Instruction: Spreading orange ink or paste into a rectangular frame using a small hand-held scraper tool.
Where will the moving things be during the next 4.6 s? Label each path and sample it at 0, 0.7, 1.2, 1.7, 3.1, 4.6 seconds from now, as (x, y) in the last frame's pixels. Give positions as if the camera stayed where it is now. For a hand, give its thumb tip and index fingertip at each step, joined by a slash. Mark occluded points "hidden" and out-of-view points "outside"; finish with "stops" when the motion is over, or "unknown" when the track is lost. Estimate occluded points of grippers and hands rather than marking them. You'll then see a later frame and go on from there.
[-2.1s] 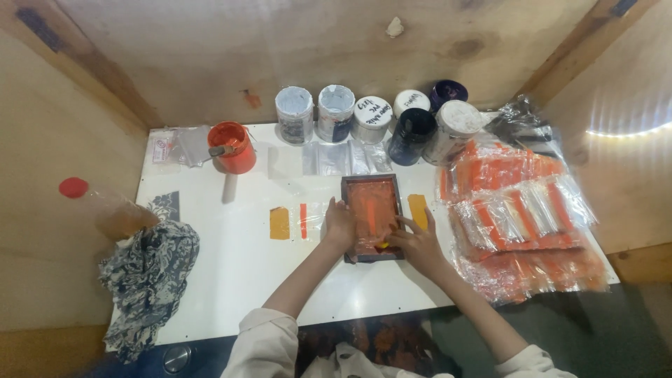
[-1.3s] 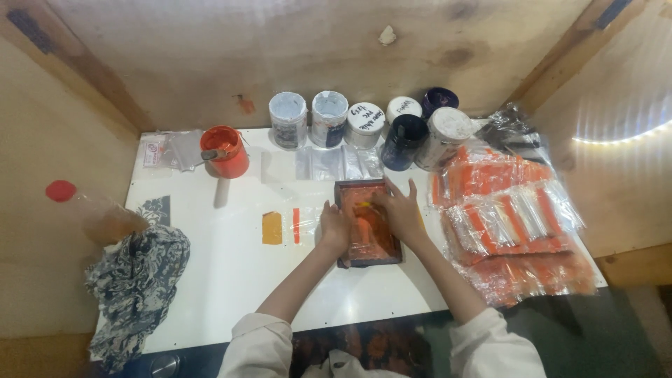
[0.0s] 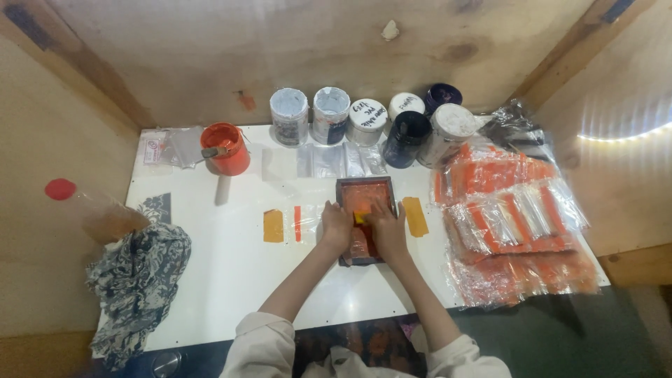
small yellow scraper: (360, 217) (371, 189) (355, 198) (365, 239) (376, 237) (362, 209)
left hand: (339, 245)/(344, 216) (361, 246)/(351, 219) (361, 248)/(349, 216) (359, 246)/(351, 215) (344, 245)/(349, 226) (356, 249)/(350, 225)
right hand: (366, 221)/(362, 219) (374, 190)/(371, 187) (360, 203)/(355, 198) (372, 242)/(367, 235) (387, 244)/(382, 235) (365, 210)/(360, 205)

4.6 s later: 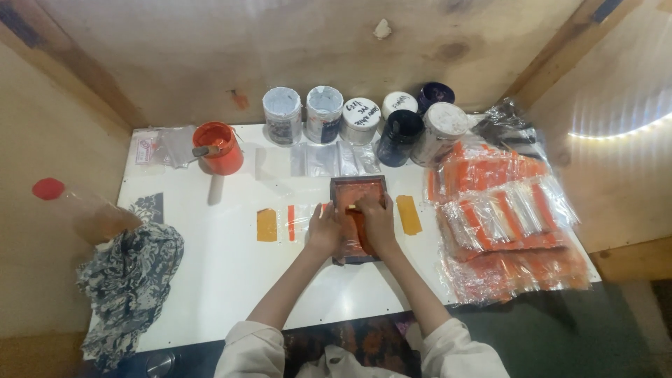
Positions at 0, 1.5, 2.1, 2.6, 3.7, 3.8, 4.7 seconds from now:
small yellow scraper: (353, 208) (367, 194) (358, 228) (355, 235) (359, 226) (361, 210) (362, 205)
left hand: (347, 248)/(341, 224) (333, 253)/(340, 236) (337, 251)/(338, 240) (347, 253)/(337, 237) (334, 253)/(339, 243) (331, 253)/(337, 244) (351, 260)/(340, 245)
right hand: (356, 209)/(351, 204) (372, 191)/(364, 190) (365, 232)/(362, 226) (364, 238)/(358, 235) (371, 229)/(362, 224) (372, 211)/(366, 206) (367, 211)/(364, 206)

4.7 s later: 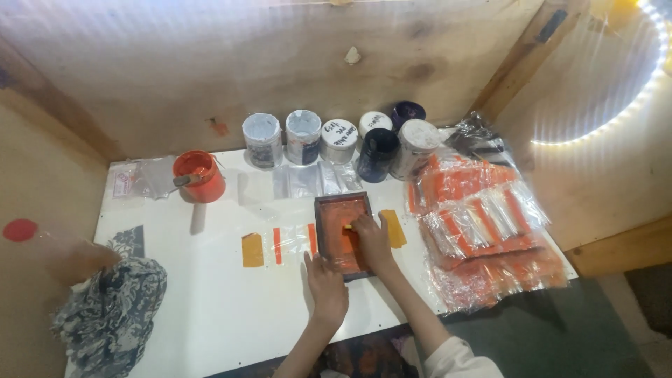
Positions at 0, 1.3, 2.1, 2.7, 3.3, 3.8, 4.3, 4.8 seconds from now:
small yellow scraper: (350, 226) (348, 257) (349, 258) (349, 258) (352, 234) (342, 222) (342, 248) (341, 243)
left hand: (343, 282)/(331, 268) (350, 269)/(335, 264) (345, 266)/(334, 264) (331, 285)/(325, 232) (330, 278)/(326, 239) (330, 266)/(329, 248) (317, 254)/(322, 238) (313, 254)/(322, 238)
right hand: (355, 231)/(352, 226) (356, 269)/(349, 256) (355, 268)/(350, 256) (358, 267)/(351, 256) (360, 244)/(351, 241) (348, 225)/(342, 222) (351, 254)/(344, 249) (346, 252)/(343, 244)

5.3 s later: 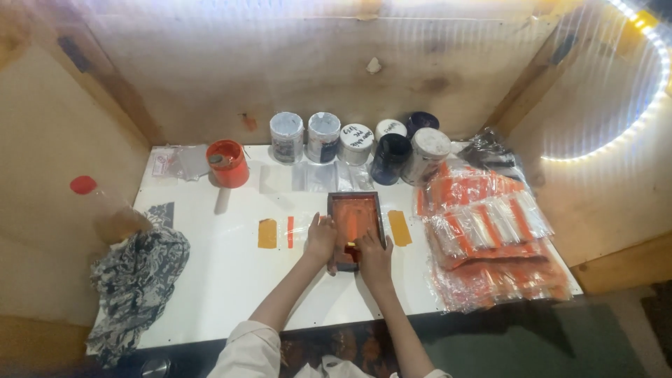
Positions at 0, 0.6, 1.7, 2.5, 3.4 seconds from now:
small yellow scraper: (352, 245) (353, 246) (363, 245) (361, 252) (356, 220)
left hand: (330, 242)/(334, 230) (334, 278)/(337, 229) (335, 273)/(338, 230) (351, 260)/(341, 234) (342, 266)/(344, 237)
right hand: (362, 252)/(353, 244) (358, 255)/(353, 252) (365, 247)/(365, 243) (371, 259)/(364, 253) (362, 219)/(356, 219)

